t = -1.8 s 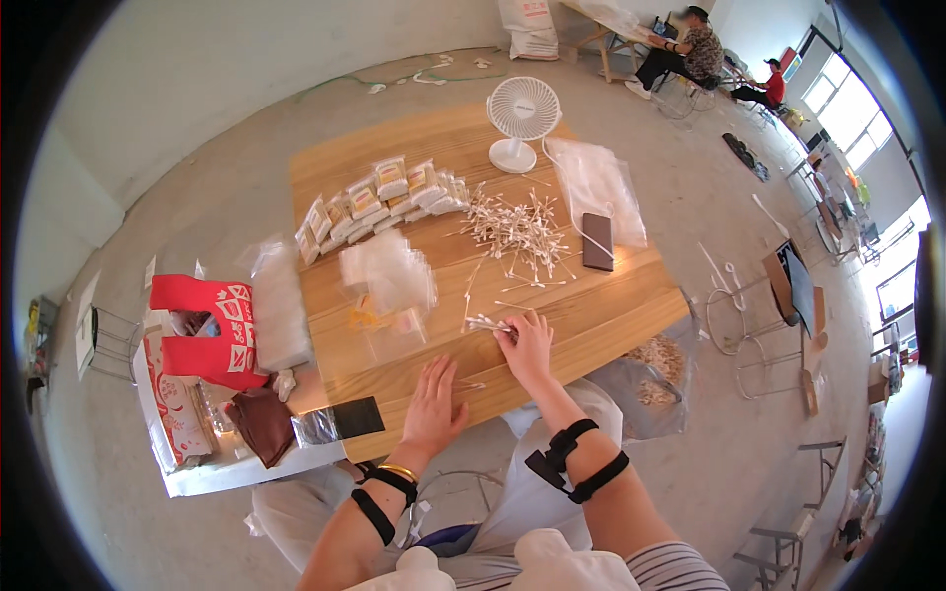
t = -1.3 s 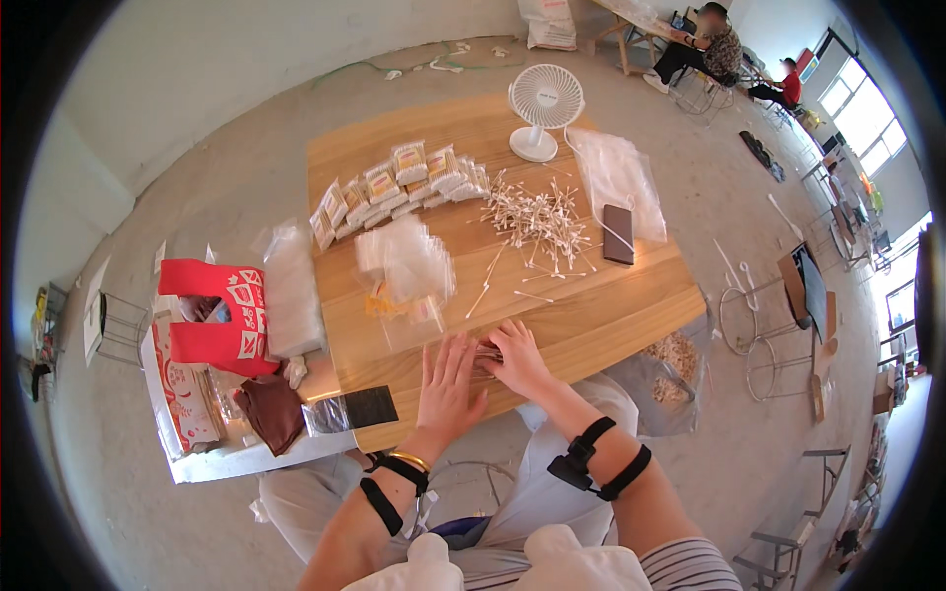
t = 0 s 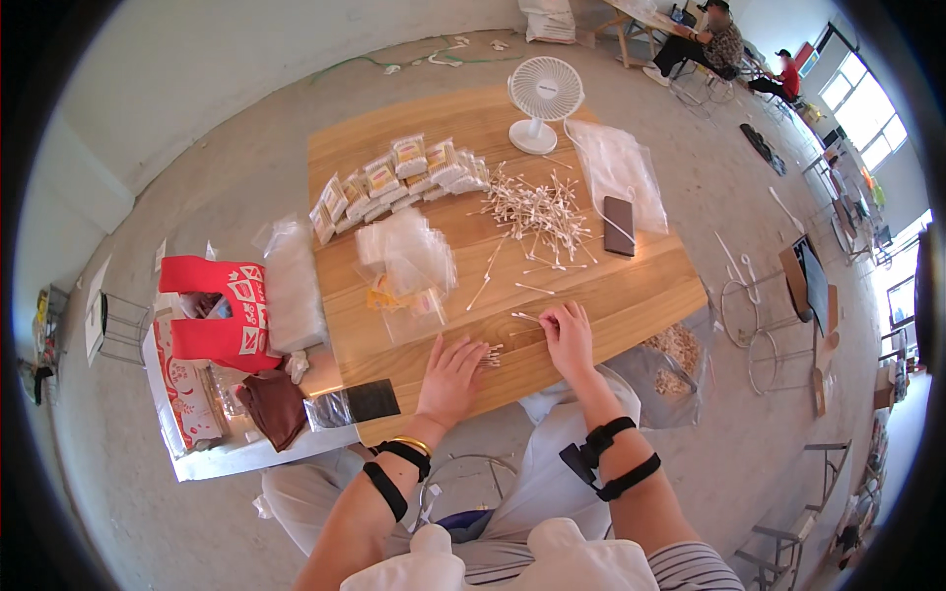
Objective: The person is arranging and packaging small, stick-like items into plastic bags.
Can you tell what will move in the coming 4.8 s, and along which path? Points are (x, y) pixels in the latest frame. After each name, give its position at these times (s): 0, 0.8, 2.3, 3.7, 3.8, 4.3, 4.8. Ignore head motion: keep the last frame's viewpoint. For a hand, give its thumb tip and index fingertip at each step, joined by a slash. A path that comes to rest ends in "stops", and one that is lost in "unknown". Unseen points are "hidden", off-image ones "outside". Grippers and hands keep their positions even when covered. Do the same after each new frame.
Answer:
left hand: (476, 372)/(485, 343) (477, 372)/(467, 329) unknown
right hand: (543, 321)/(544, 318) (493, 279)/(494, 262) (488, 325)/(485, 317) (498, 327)/(497, 322) (501, 324)/(500, 318) (474, 303)/(479, 294) (481, 336)/(482, 332)

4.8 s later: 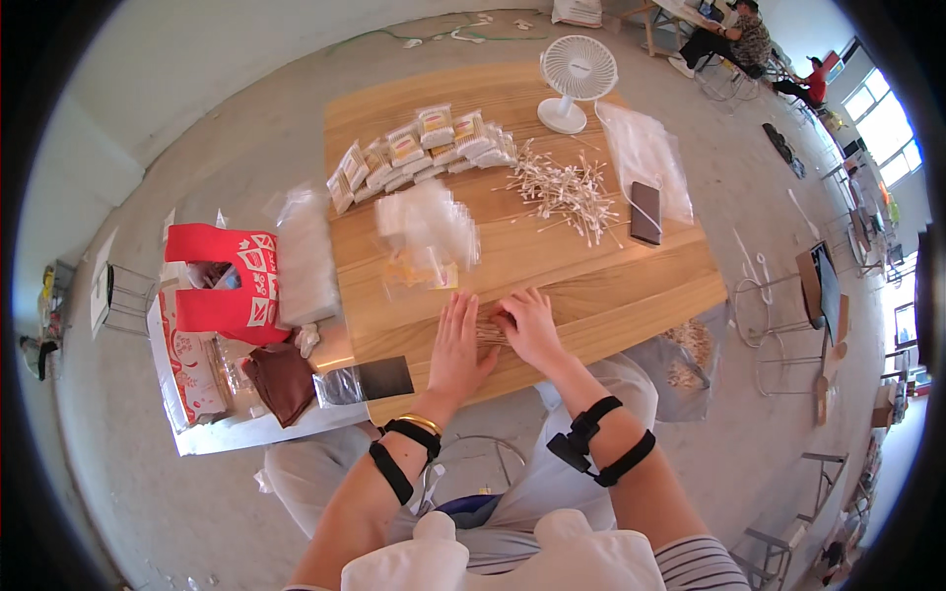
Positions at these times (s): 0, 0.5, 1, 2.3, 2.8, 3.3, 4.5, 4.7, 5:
bunch of cotton swabs: (491, 332) (490, 336) (489, 340) (472, 320) (471, 318) (466, 321) hidden hidden hidden
left hand: (492, 347)/(471, 296) (486, 348)/(473, 304) (505, 361)/(468, 314) (505, 372)/(474, 317) (507, 369)/(476, 315) (498, 387)/(469, 334) unknown
right hand: (498, 316)/(499, 312) (479, 301)/(470, 296) (536, 298)/(535, 293) (530, 298)/(531, 294) (528, 299)/(530, 295) (522, 299)/(525, 294) (510, 335)/(515, 318) (532, 338)/(538, 324) (567, 344)/(573, 338)

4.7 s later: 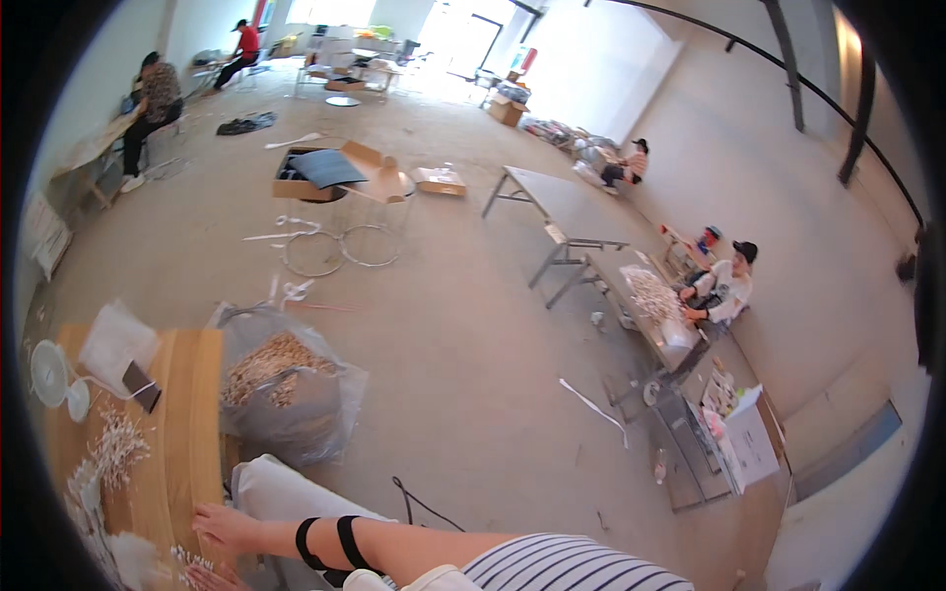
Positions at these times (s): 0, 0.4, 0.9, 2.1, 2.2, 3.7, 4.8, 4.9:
right hand: (198, 547)/(187, 539) (194, 531)/(189, 524) (196, 520)/(195, 515) (209, 520)/(207, 515) (208, 521)/(205, 516) (168, 565)/(155, 562) (211, 577)/(193, 579) (211, 578)/(193, 580)

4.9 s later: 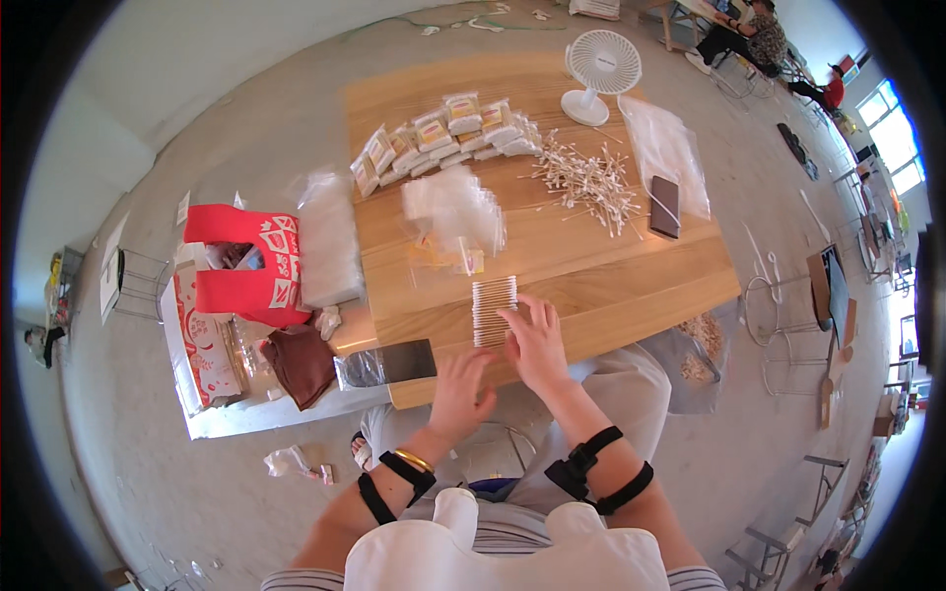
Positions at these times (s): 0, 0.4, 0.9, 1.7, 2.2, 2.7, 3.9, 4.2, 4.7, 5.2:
bunch of cotton swabs: (494, 312) (498, 316) (502, 330) (491, 335) (502, 331) (500, 331) (489, 333) (491, 334) (460, 347) (450, 347)
left hand: (484, 389)/(489, 356) (521, 370)/(495, 318) (520, 372)/(493, 320) (504, 353)/(463, 307) (508, 365)/(482, 315) (509, 366)/(483, 316) (420, 262)/(386, 245) (395, 287)/(376, 270) (406, 247)/(398, 241) (417, 238)/(401, 243)
right hand: (514, 335)/(504, 312) (513, 328)/(501, 308) (536, 322)/(527, 294) (494, 354)/(508, 305) (520, 292)/(520, 285) (515, 334)/(516, 304) (485, 354)/(504, 305) (484, 355)/(503, 305) (456, 368)/(473, 317) (451, 367)/(468, 316)

